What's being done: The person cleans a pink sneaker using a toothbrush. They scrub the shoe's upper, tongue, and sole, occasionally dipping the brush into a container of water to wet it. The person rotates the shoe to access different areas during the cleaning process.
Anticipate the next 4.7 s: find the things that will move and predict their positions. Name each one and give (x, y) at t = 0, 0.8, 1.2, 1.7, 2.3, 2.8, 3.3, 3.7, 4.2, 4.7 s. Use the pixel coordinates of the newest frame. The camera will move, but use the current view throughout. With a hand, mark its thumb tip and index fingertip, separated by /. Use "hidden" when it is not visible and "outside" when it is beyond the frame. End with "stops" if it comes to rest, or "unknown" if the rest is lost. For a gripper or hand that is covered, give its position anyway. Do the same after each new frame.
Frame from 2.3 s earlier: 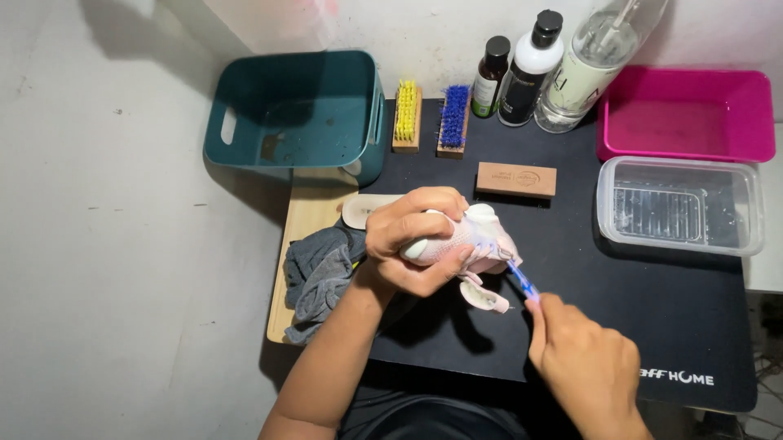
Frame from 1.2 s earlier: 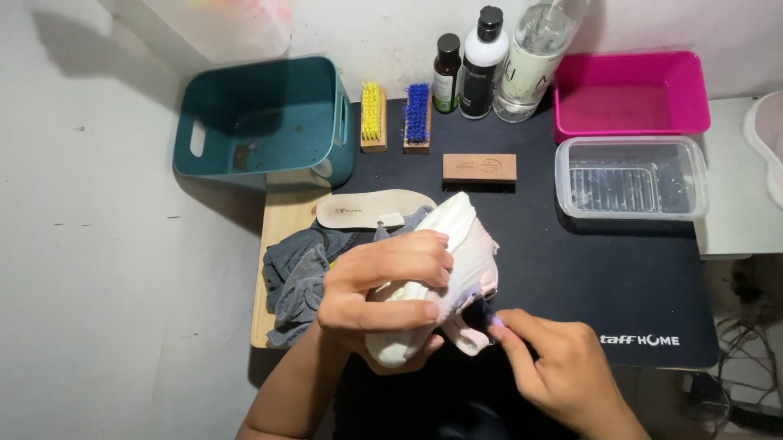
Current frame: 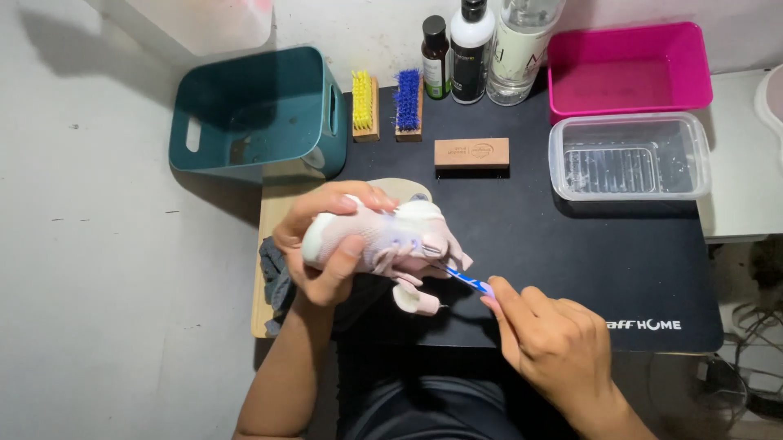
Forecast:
pink sneaker with white sole: (384, 242) (413, 221) (402, 207) (390, 210) (406, 207) (426, 208) (431, 210) (429, 215) (424, 218) (420, 215)
blue and pink toothbrush: (475, 285) (477, 277) (469, 276) (442, 307) (482, 269) (487, 255) (492, 257) (486, 283) (487, 275) (487, 265)
left hand: (352, 240)/(347, 211) (414, 203)/(414, 186) (398, 186)/(398, 172) (386, 184)/(387, 170) (400, 172)/(397, 159) (434, 176)/(429, 165) (442, 180)/(437, 169) (439, 186)/(434, 175) (435, 189)/(430, 178) (434, 191)/(431, 176)
right hand: (496, 295)/(498, 288) (519, 336)/(483, 279) (511, 335)/(476, 284) (478, 338)/(450, 296) (511, 316)/(486, 276) (534, 306)/(495, 260) (510, 294)/(494, 266) (510, 327)/(489, 286) (507, 312)/(487, 271) (520, 316)/(490, 271)

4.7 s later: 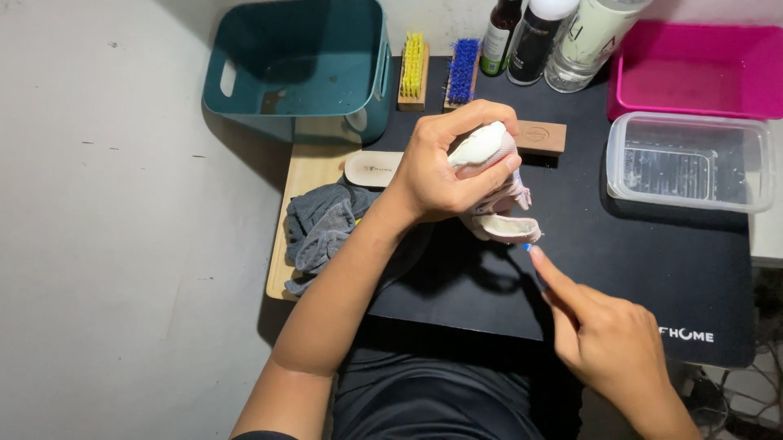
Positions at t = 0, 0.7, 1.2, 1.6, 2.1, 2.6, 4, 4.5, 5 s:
pink sneaker with white sole: (493, 182) (493, 189) (466, 188) (463, 190) (459, 188) (464, 191) (464, 199) (461, 203) (471, 200)
blue and pink toothbrush: (531, 251) (499, 277) (521, 258) (512, 270) (513, 265) (505, 267) (502, 248) (465, 267) (471, 266)
left hand: (514, 157)/(515, 141) (511, 163)/(510, 147) (484, 165)/(483, 143) (480, 166)/(479, 145) (469, 170)/(471, 146) (471, 172)/(472, 147) (479, 188)/(480, 162) (472, 188)/(475, 160) (479, 182)/(482, 159)
right hand: (559, 306)/(536, 256) (511, 317)/(502, 271) (524, 301)/(520, 261) (514, 304)/(509, 263) (524, 316)/(518, 275) (526, 314)/(509, 274) (516, 301)/(500, 252) (489, 324)/(476, 273) (503, 330)/(476, 279)

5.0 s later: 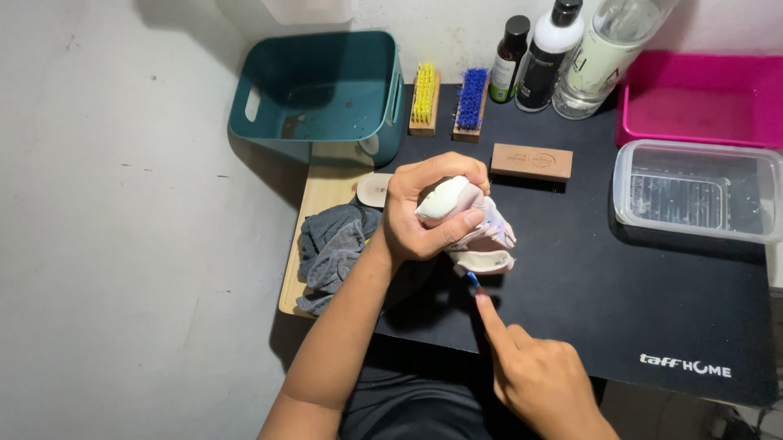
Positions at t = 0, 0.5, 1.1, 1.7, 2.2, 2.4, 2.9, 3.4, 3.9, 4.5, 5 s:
pink sneaker with white sole: (470, 222) (463, 227) (455, 234) (462, 244) (451, 205) (463, 202) (438, 242) (431, 237) (448, 237) (469, 234) (473, 233)
blue and pink toothbrush: (476, 285) (560, 256) hidden hidden (491, 189) (515, 218) (530, 267) (524, 265) (538, 287) (583, 312) (553, 303)
left hand: (478, 206)/(481, 184) (431, 178)/(456, 169) (399, 179)/(442, 170) (399, 214)/(471, 152) (415, 178)/(420, 115) (415, 180)/(414, 122) (394, 243)/(386, 201) (393, 235)/(382, 201) (405, 237)/(393, 195) (427, 222)/(422, 171) (431, 220)/(428, 171)
right hand: (508, 350)/(481, 298) (534, 291)/(565, 234) (519, 262)/(474, 249) (519, 265)/(474, 242) (519, 242)/(506, 206) (525, 254)/(515, 227) (521, 288)/(532, 254) (515, 283)/(519, 262) (555, 311)/(549, 281) (616, 333)/(593, 298) (585, 326)/(567, 292)

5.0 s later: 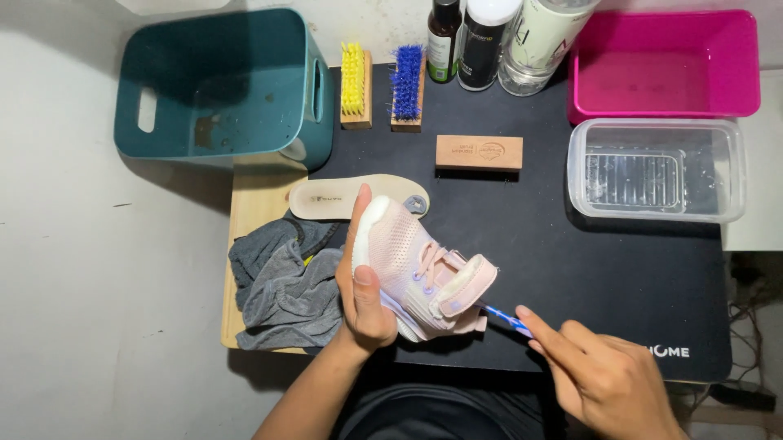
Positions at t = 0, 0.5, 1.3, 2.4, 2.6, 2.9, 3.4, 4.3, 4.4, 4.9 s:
pink sneaker with white sole: (418, 270) (412, 279) (404, 281) (407, 288) (406, 287) (406, 288) (407, 285) (410, 288) (418, 288) (426, 287)
blue and pink toothbrush: (516, 324) (520, 342) (680, 294) (649, 195) (652, 185) (644, 199) (730, 218) (603, 310) (551, 339) (529, 338)
left hand: (364, 268)/(361, 195) (359, 272)/(358, 199) (346, 274)/(353, 194) (348, 280)/(350, 200) (349, 277)/(350, 200) (348, 279)/(351, 201) (350, 279)/(350, 200) (366, 298)/(350, 209) (381, 302)/(356, 211) (388, 290)/(374, 203)
right hand: (551, 345)/(530, 313) (556, 358)/(535, 326) (705, 327)/(702, 298) (677, 200)/(668, 199) (678, 191)/(674, 184) (664, 208)/(672, 212) (748, 242)/(746, 223) (617, 338)/(615, 307) (570, 370)/(560, 331) (588, 371)/(537, 335)

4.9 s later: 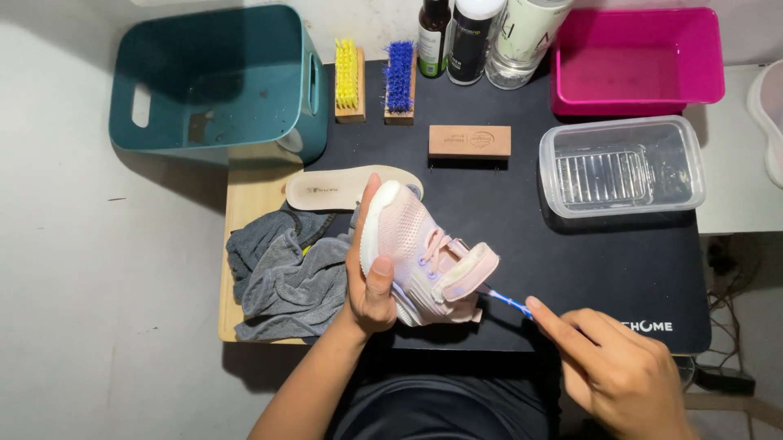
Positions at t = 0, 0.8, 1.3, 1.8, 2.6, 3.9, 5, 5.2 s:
blue and pink toothbrush: (521, 308) (508, 296) (504, 314) (514, 328) (515, 336) (525, 352) (508, 347) (526, 352)
right hand: (577, 336)/(529, 303) (537, 321)/(521, 295) (529, 337)/(518, 311) (536, 354)/(525, 329) (540, 351)/(528, 332) (535, 366)/(530, 348) (522, 365)/(518, 342) (538, 372)/(534, 351)

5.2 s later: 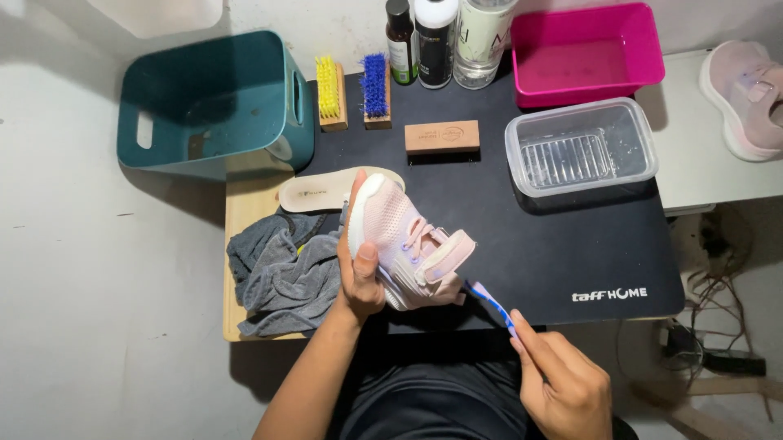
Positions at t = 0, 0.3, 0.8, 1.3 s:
blue and pink toothbrush: (505, 318) (497, 326) (503, 322) (489, 313)
right hand: (519, 336)/(511, 315) (510, 347)/(503, 322) (514, 342)/(508, 320) (500, 336)/(497, 313)

